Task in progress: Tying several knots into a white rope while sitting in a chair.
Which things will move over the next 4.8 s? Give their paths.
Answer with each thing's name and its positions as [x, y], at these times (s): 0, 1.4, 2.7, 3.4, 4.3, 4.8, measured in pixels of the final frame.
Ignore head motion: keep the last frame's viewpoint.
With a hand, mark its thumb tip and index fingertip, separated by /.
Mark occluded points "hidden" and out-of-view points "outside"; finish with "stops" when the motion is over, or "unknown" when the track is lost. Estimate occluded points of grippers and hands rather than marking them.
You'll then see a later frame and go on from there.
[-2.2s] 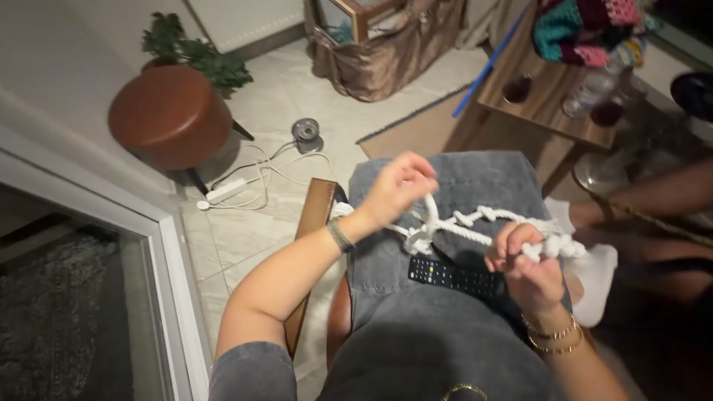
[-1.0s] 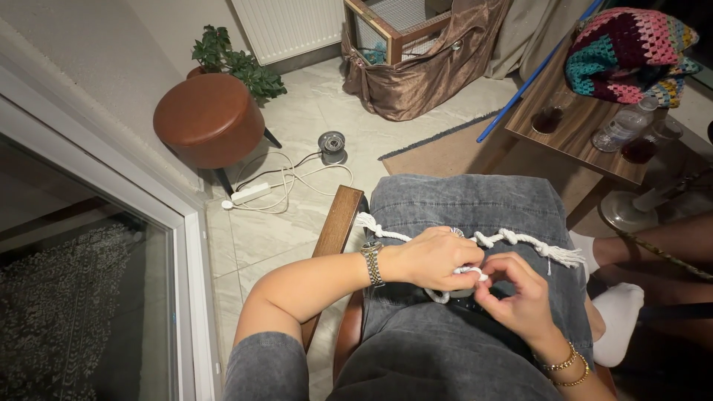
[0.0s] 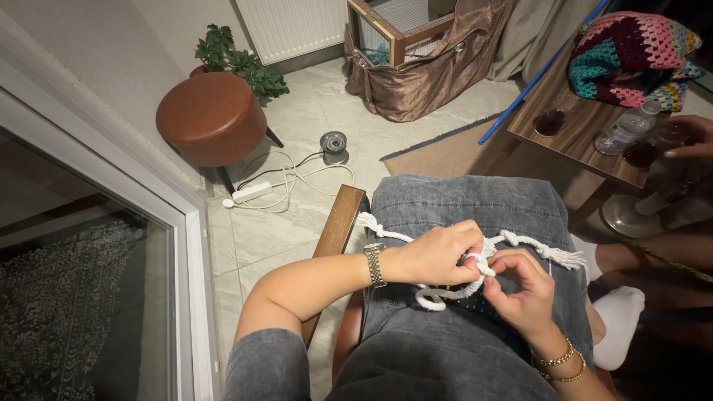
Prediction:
white rope with frayed ends: [468, 284] [473, 283] [488, 289] [489, 289] [467, 276] [465, 278]
left hand: [475, 265]/[473, 253] [484, 265]/[494, 246] [480, 262]/[488, 248] [476, 288]/[479, 289] [485, 274]/[502, 244] [485, 276]/[482, 253]
right hand: [486, 274]/[494, 269] [496, 269]/[498, 261] [512, 273]/[527, 272] [518, 268]/[509, 251] [478, 276]/[476, 276] [486, 273]/[492, 255]

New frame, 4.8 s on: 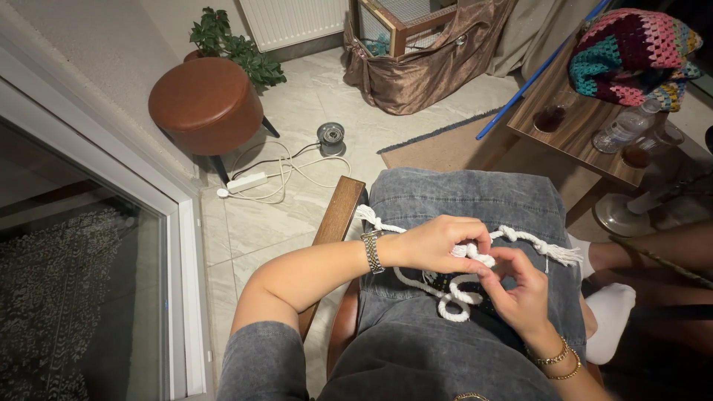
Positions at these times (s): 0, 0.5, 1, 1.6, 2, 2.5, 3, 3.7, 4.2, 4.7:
white rope with frayed ends: [462, 275] [463, 279] [458, 280] [459, 275] [459, 268] [451, 285] [451, 279] [450, 278] [468, 294] [460, 241]
left hand: [483, 273]/[481, 251] [484, 268]/[479, 248] [460, 273]/[458, 259] [472, 261]/[467, 244] [471, 256]/[465, 242] [470, 265]/[469, 258] [463, 256]/[463, 242] [472, 248]/[476, 237] [472, 302]/[488, 288] [456, 242]/[450, 232]
right hand: [483, 271]/[490, 253] [491, 275]/[493, 260] [473, 277]/[477, 269] [483, 270]/[491, 265] [474, 273]/[488, 262] [478, 279]/[485, 270] [476, 275]/[486, 268] [482, 275]/[493, 263] [501, 258]/[498, 253] [521, 269]/[527, 263]

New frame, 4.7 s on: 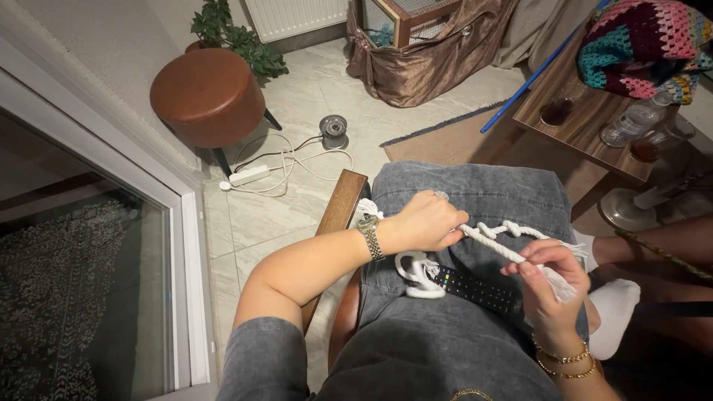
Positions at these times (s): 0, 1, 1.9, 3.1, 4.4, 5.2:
white rope with frayed ends: [468, 234] [416, 286] stops
white rope with frayed ends: [494, 231] [472, 244] [475, 240] [465, 257] [471, 270] [452, 289]
left hand: [459, 236]/[453, 226] [433, 245]/[437, 225] [479, 245]/[478, 237] [471, 267]/[458, 248] [476, 239]/[486, 235] [479, 281]/[467, 280]
right hand: [526, 265]/[531, 259] [538, 240]/[548, 213] [489, 251]/[495, 233] [471, 263]/[482, 258] [493, 266]/[495, 265] [547, 239]/[526, 242]

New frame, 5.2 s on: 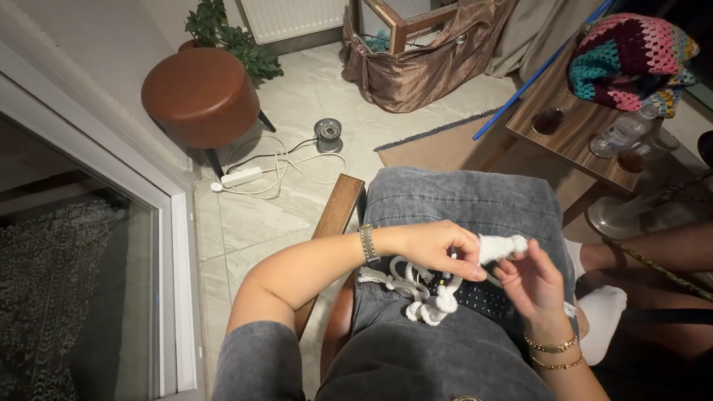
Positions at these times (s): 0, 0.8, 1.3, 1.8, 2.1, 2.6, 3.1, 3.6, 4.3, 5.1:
white rope with frayed ends: [448, 292] [459, 268] [481, 264] [468, 268] [469, 265] [469, 269] [469, 269] [472, 238] [492, 264] [487, 261]
left hand: [473, 284]/[462, 283] [446, 170]/[455, 169] [482, 275]/[491, 258] [480, 267]/[470, 250] [473, 269]/[458, 255] [465, 260]/[456, 253] [467, 260]/[474, 255] [456, 200]/[461, 204] [479, 247]/[470, 264] [481, 262]/[485, 260]
right hand: [540, 242]/[518, 245] [459, 298]/[447, 294] [502, 266]/[488, 246] [485, 271]/[477, 257] [476, 267]/[477, 260] [480, 279]/[483, 273] [485, 272]/[488, 268] [494, 296]/[488, 290] [575, 259]/[551, 273] [488, 273]/[489, 243]

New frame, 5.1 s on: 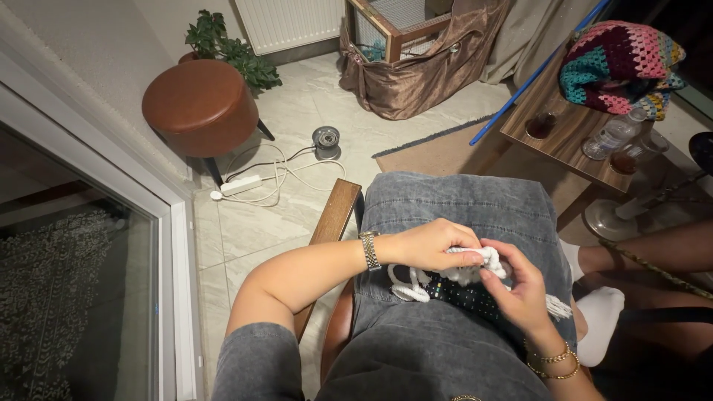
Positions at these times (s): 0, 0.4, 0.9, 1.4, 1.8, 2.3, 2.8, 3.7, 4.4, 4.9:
white rope with frayed ends: [483, 262] [474, 267] [470, 269] [463, 266] [463, 277] [465, 278] [460, 272] [460, 269] [468, 282] [467, 274]
left hand: [477, 263]/[481, 261] [477, 279]/[490, 258] [471, 279]/[468, 261] [472, 281]/[465, 265] [461, 283]/[460, 268] [464, 279]/[460, 268] [463, 283]/[452, 267] [460, 279]/[448, 268] [462, 275]/[467, 264] [467, 269]/[467, 255]
right hand: [485, 275]/[485, 244] [483, 278]/[474, 271] [472, 277]/[474, 261] [467, 278]/[481, 268] [462, 286]/[477, 280] [465, 287]/[477, 282] [462, 284]/[474, 274] [458, 288]/[471, 272] [488, 275]/[485, 274] [467, 279]/[481, 276]

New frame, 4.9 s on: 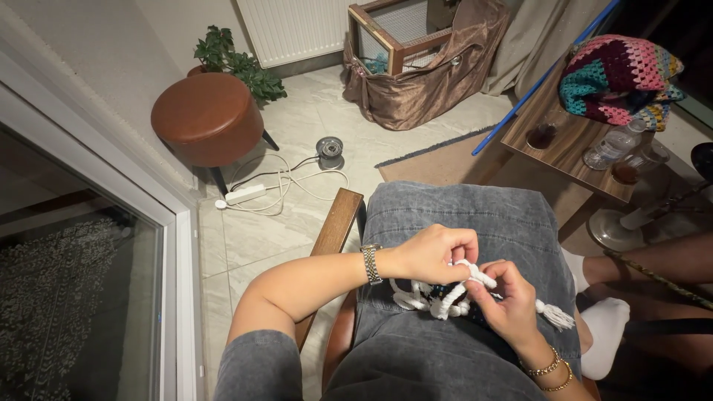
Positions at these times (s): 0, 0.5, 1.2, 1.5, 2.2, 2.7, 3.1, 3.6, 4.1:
white rope with frayed ends: [468, 280] [479, 277] [475, 267] [447, 242] [470, 273] [466, 275] [467, 280] [463, 276] [463, 262]
left hand: [468, 273]/[468, 260] [473, 282]/[485, 245] [475, 253]/[476, 228] [447, 200]/[440, 189] [478, 272]/[480, 259] [468, 283]/[464, 267] [468, 275]/[457, 264] [465, 286]/[449, 272] [458, 230]/[465, 232]
right hand: [469, 284]/[482, 281] [492, 279]/[500, 270] [471, 280]/[466, 259] [461, 287]/[467, 259] [479, 279]/[490, 259] [465, 283]/[474, 272] [474, 284]/[482, 281] [465, 283]/[476, 275] [487, 295]/[487, 287]

